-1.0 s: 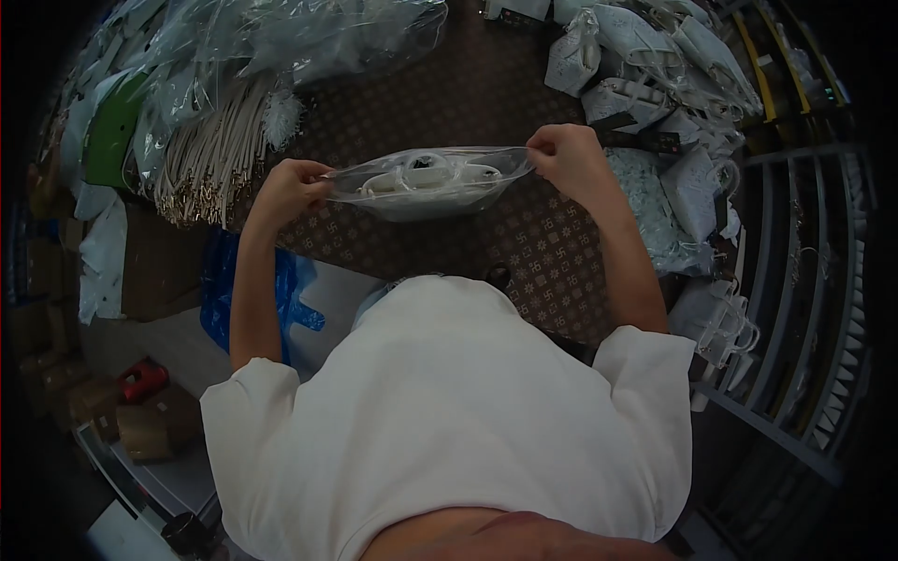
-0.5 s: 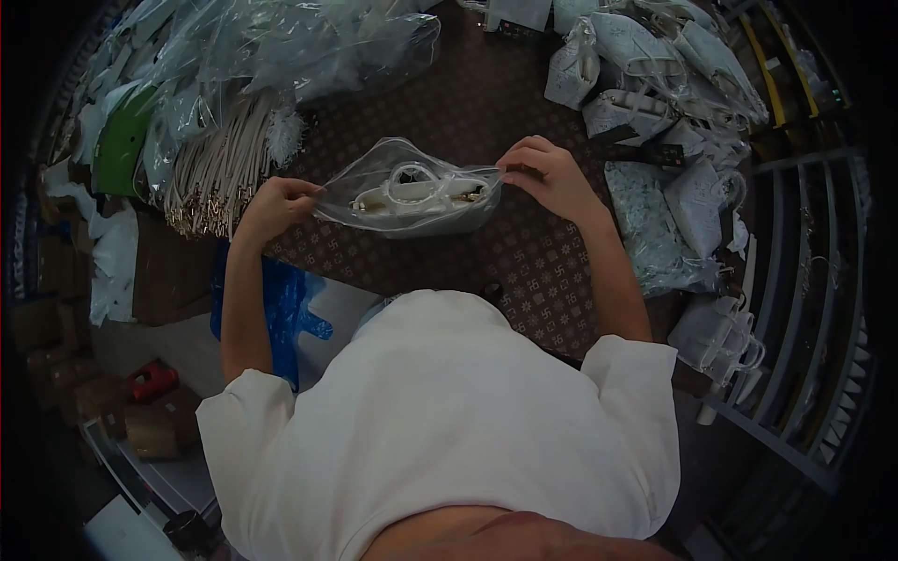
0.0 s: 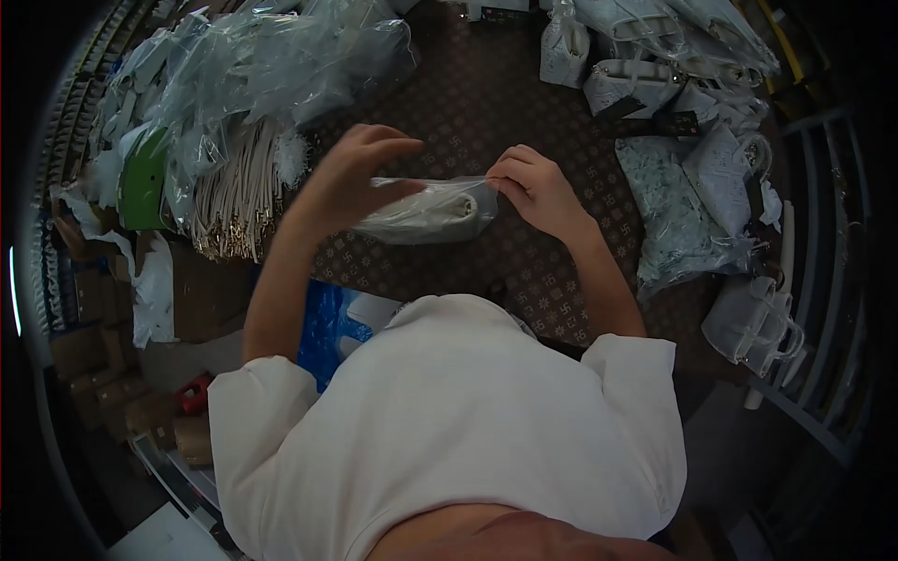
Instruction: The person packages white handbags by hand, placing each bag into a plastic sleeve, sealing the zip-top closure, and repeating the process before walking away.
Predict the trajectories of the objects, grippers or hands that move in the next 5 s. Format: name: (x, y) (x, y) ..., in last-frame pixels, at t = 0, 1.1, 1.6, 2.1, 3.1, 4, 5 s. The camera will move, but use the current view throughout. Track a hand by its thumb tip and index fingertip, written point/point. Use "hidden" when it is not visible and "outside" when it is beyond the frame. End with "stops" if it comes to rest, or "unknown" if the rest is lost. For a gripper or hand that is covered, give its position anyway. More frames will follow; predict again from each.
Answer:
white handbag in clear zip sleeve: (425, 212) (412, 220) (389, 217) (356, 188) (276, 40) hidden hidden
empty clear plastic sleeve: hidden (345, 70) (345, 70) (316, 80) (370, 208) hidden hidden
small piece of bubble wrap: hidden hidden hidden hidden hidden (460, 535) outside
left hand: (408, 182)/(412, 150) (341, 216)/(344, 206) (298, 215)/(300, 209) (337, 214)/(329, 181) (278, 34)/(277, 32) (471, 533)/(471, 533) outside
right hand: (497, 182)/(496, 179) (514, 175)/(512, 175) (504, 152)/(504, 154) (371, 63)/(364, 43) (414, 226)/(412, 211) (452, 539)/(465, 544) outside

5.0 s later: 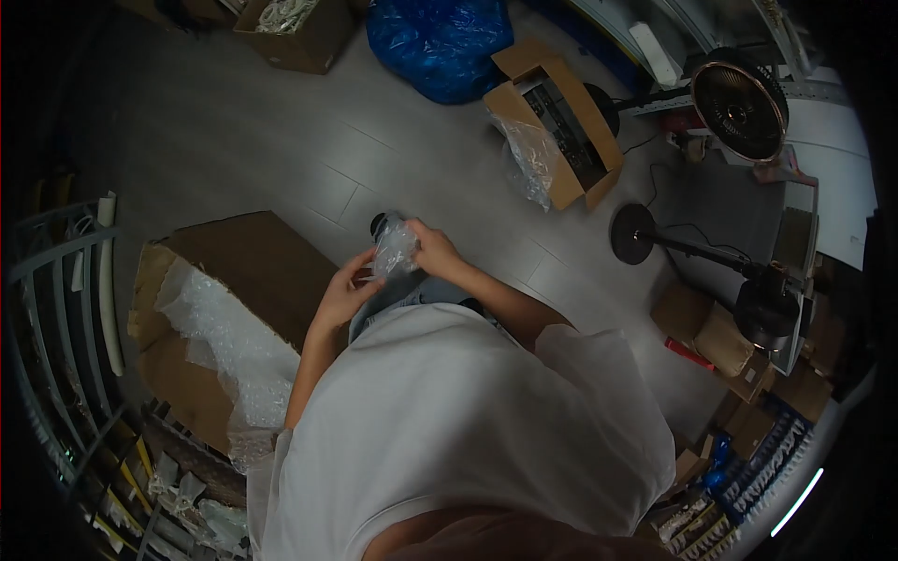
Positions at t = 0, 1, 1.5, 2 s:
small piece of bubble wrap: (394, 248) (501, 154) (463, 159) (312, 129)
left hand: (378, 274)/(380, 257) (465, 193)/(463, 199) (458, 163)/(456, 172) (316, 128)/(316, 130)
right hand: (410, 252)/(405, 224) (512, 154)/(513, 149) (473, 159)/(468, 152) (340, 119)/(335, 108)

